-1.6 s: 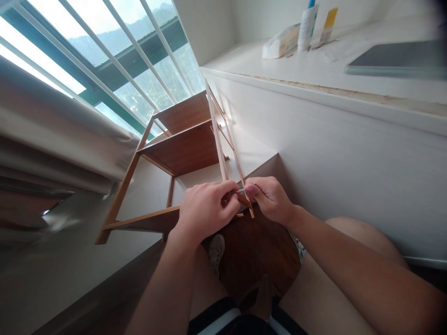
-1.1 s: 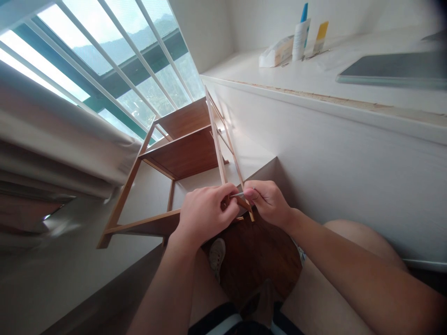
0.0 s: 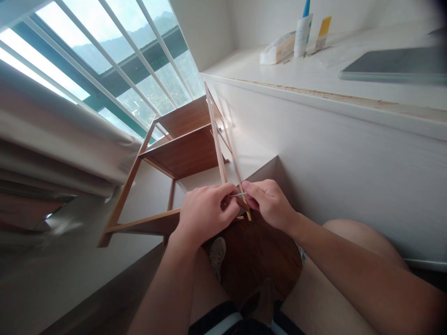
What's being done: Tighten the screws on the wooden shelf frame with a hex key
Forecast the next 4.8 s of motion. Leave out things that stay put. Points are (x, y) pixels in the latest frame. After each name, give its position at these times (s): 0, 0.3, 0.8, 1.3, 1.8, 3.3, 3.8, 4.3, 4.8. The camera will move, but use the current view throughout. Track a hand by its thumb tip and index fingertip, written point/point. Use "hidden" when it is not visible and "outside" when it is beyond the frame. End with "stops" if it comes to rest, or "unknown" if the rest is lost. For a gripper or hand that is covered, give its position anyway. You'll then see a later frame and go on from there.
right hand: (244, 182)/(259, 208) (245, 181)/(262, 206) (243, 189)/(258, 203) (243, 194)/(249, 202) (245, 193)/(249, 204) (244, 192)/(251, 201) (245, 192)/(256, 205) (243, 186)/(259, 208) (244, 191)/(259, 203)

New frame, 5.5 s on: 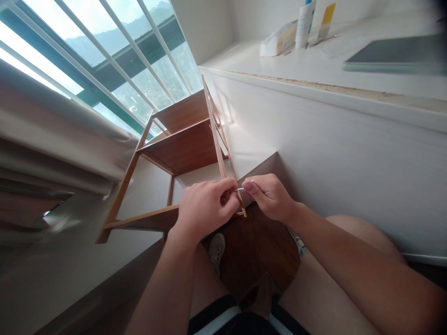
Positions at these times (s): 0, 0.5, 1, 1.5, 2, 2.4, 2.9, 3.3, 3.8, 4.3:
right hand: (243, 187)/(256, 202) (242, 177)/(259, 204) (242, 181)/(259, 201) (243, 186)/(258, 200) (244, 188)/(251, 197) (243, 188)/(252, 198) (244, 185)/(257, 200) (243, 182)/(257, 200) (241, 189)/(257, 198) (244, 190)/(251, 198)

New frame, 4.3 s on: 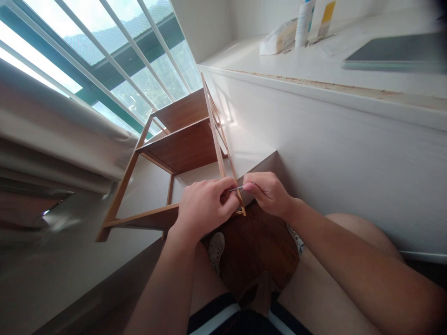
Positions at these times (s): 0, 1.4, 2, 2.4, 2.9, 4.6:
wooden shelf frame: (182, 160) (183, 159) (183, 160) (183, 160) (182, 161) (175, 173)
small metal hex key: (240, 188) (239, 188) (240, 188) (250, 171) (235, 178) hidden
left hand: (232, 194)/(232, 196) (232, 194)/(232, 197) (231, 194)/(232, 196) (233, 192)/(234, 184) (223, 203)/(234, 188) (174, 249)/(181, 240)
right hand: (243, 188)/(250, 197) (242, 184)/(257, 199) (241, 182)/(256, 199) (261, 162)/(264, 186) (239, 168)/(243, 188) (259, 205)/(258, 214)

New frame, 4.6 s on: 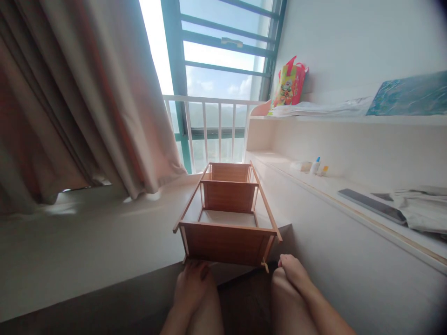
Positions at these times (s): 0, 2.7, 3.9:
right hand: (283, 261)/(281, 270) (304, 172)/(308, 171) (287, 245)/(289, 251)

